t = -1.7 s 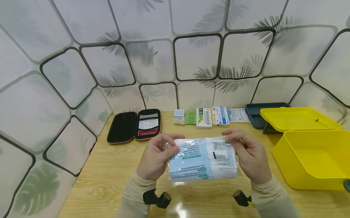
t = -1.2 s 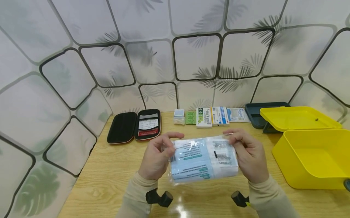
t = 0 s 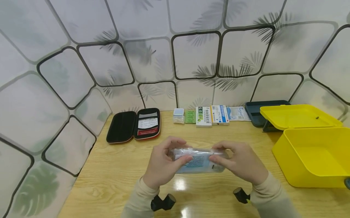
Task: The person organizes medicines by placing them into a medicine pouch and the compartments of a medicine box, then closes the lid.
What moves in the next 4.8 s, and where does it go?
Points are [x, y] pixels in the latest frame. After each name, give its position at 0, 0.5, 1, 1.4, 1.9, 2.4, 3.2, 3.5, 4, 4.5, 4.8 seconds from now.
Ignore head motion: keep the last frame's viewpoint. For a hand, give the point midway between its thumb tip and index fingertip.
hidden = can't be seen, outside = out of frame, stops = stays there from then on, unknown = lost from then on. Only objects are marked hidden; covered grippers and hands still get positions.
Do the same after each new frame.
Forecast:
clear plastic bag of medical supplies: [198, 161] [199, 159] [212, 153] [230, 130] [231, 129] [230, 129] [230, 130] [230, 130] [221, 130] [184, 139] [166, 135]
red zippered medicine pouch with black lining: [134, 126] [134, 126] [134, 126] [134, 126] [135, 127] [143, 141] [182, 167] [196, 168] [207, 167] stops
left hand: [189, 151] [178, 144] [180, 137] [163, 130] [156, 140] [163, 161] [205, 193] [224, 195] [215, 148] [184, 135] [167, 132]
right hand: [210, 154] [221, 147] [233, 133] [255, 118] [251, 119] [246, 122] [245, 123] [246, 123] [230, 129] [187, 161] [182, 174]

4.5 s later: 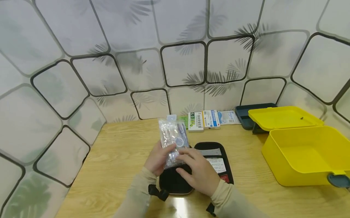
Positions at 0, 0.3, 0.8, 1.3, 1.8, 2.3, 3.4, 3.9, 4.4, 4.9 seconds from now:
clear plastic bag of medical supplies: [174, 142] [158, 140] [166, 146] [175, 151] [176, 150] [178, 153] [180, 153] [181, 154] [185, 156] [185, 156]
red zippered medicine pouch with black lining: [196, 168] [195, 168] [198, 167] [210, 160] [208, 158] [208, 158] [207, 161] stops
left hand: [175, 139] [158, 137] [166, 142] [172, 145] [175, 150] [177, 153] [177, 152] [178, 155] stops
right hand: [177, 164] [173, 177] [179, 182] [188, 170] [185, 172] [185, 171] stops

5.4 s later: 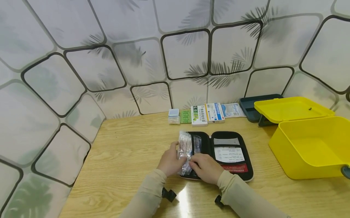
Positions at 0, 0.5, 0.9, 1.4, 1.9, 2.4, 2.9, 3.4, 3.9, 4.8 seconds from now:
clear plastic bag of medical supplies: [189, 153] [190, 153] [191, 154] [194, 154] [197, 154] [198, 155] [198, 154] [197, 156] [196, 157] [196, 159]
left hand: [182, 149] [185, 151] [187, 153] [188, 155] [192, 157] [197, 158] [196, 163] [193, 164] [188, 141] [190, 143]
right hand: [190, 165] [191, 161] [206, 151] [236, 142] [232, 142] [231, 142] [219, 144] [200, 163] [200, 164] [201, 166]

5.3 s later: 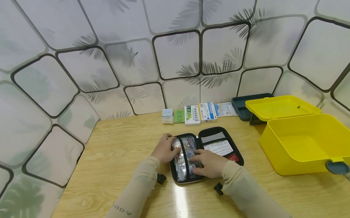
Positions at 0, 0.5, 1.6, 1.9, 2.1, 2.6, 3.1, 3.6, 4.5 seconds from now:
clear plastic bag of medical supplies: [186, 159] [186, 159] [185, 158] [185, 158] [185, 158] [185, 158] [186, 158] [186, 158] [184, 152]
red zippered medicine pouch with black lining: [203, 155] [203, 155] [202, 155] [202, 155] [202, 155] [202, 155] [203, 155] [203, 155] [196, 149]
left hand: [178, 142] [178, 142] [176, 143] [180, 154] [180, 155] [180, 153] [166, 147] [169, 155] [174, 140]

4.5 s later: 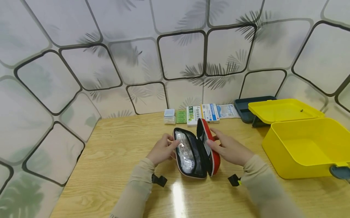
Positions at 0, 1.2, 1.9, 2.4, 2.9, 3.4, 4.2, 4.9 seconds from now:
red zippered medicine pouch with black lining: [199, 150] [195, 144] [191, 136] [190, 138] [186, 142] [186, 153] [188, 159] [188, 159]
left hand: [177, 141] [185, 135] [181, 136] [179, 140] [175, 141] [180, 149] [183, 155] [187, 157]
right hand: [207, 135] [211, 126] [212, 128] [212, 131] [213, 134] [211, 136] [210, 139] [191, 155]

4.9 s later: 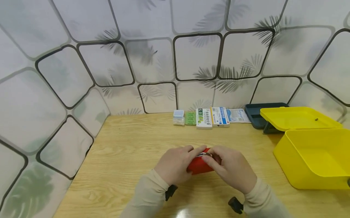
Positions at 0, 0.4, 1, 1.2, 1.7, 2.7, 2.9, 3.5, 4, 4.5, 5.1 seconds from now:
red zippered medicine pouch with black lining: [201, 162] [202, 156] [201, 154] [201, 154] [201, 155] [201, 153] [202, 153] [203, 153] [203, 154] [202, 154] [203, 142]
left hand: [199, 159] [197, 155] [199, 150] [196, 150] [193, 148] [170, 149] [170, 149] [175, 155] [174, 159] [175, 160] [174, 139]
right hand: [205, 158] [207, 151] [205, 151] [205, 152] [206, 153] [211, 152] [212, 153] [216, 153] [215, 153] [216, 151] [219, 140]

